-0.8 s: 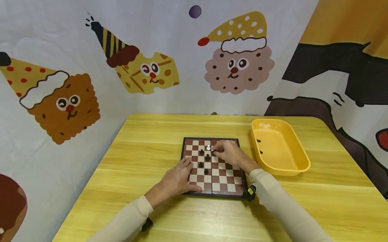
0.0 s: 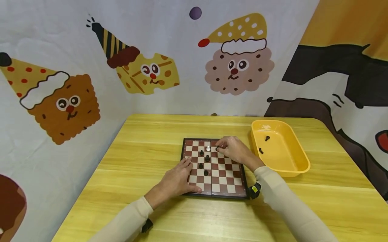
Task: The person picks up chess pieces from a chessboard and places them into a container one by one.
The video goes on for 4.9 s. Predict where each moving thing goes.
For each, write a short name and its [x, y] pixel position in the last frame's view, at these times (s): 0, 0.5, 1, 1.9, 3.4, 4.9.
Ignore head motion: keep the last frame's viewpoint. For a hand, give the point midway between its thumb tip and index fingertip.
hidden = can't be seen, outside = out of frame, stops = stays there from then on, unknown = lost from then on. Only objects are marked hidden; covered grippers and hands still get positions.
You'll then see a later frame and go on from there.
small black chess pawn: [217, 149] [222, 143] [227, 143] [241, 138] [266, 136] [272, 141]
right hand: [217, 148] [223, 143] [228, 144] [242, 138] [269, 136] [273, 141]

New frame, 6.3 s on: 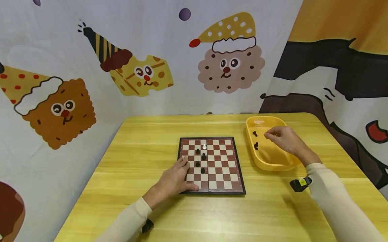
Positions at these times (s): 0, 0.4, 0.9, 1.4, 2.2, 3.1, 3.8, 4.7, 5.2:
tall black chess piece: [204, 156] [204, 156] [204, 156] [204, 156] [204, 156] [204, 156] [203, 156] [207, 151] [212, 151]
right hand: [267, 134] [264, 133] [251, 134] [236, 138] [213, 151] [204, 156] [203, 155] [208, 150] [213, 151]

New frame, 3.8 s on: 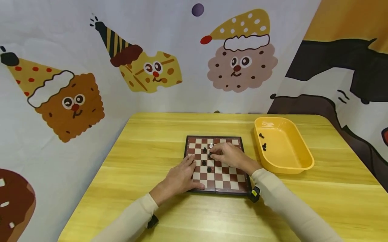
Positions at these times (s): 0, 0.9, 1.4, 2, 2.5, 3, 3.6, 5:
tall black chess piece: [210, 155] [215, 151] [220, 151] [225, 149] [240, 142] [256, 141] [268, 140] [268, 153]
right hand: [210, 155] [216, 150] [221, 151] [228, 148] [242, 143] [258, 140] [271, 138] [274, 135]

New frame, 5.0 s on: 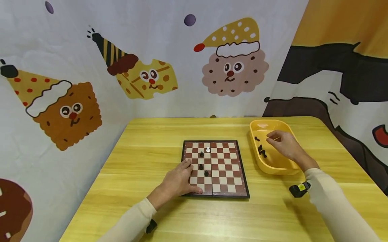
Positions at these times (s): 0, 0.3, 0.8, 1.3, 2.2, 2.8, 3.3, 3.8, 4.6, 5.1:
white chess pawn: [208, 150] [208, 150] [208, 150] [208, 150] [208, 150] [207, 149] [223, 138] [238, 129] [254, 130] [262, 133]
right hand: [268, 137] [268, 136] [260, 136] [228, 144] [207, 150] [207, 150] [222, 140] [238, 131] [254, 131] [263, 135]

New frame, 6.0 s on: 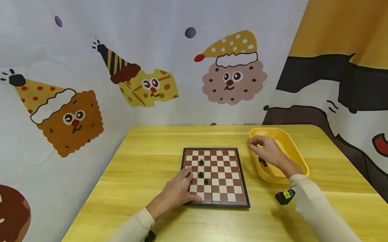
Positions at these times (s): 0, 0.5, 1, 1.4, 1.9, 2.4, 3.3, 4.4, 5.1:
small black chess pawn: [201, 162] [201, 162] [201, 162] [200, 162] [200, 160] [210, 155] [238, 145] [261, 151] hidden
right hand: [249, 146] [208, 160] [200, 161] [200, 162] [200, 159] [209, 156] [238, 146] [263, 151] [259, 145]

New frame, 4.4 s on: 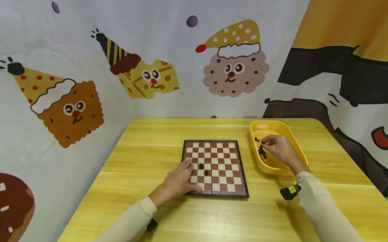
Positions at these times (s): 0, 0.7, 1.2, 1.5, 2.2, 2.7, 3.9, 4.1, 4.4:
small black chess pawn: [207, 173] [207, 173] [207, 173] [207, 173] [207, 173] [205, 172] [213, 164] [217, 160] [223, 156]
right hand: [264, 144] [260, 138] [249, 139] [245, 138] [213, 162] [204, 173] [214, 164] [218, 161] [224, 157]

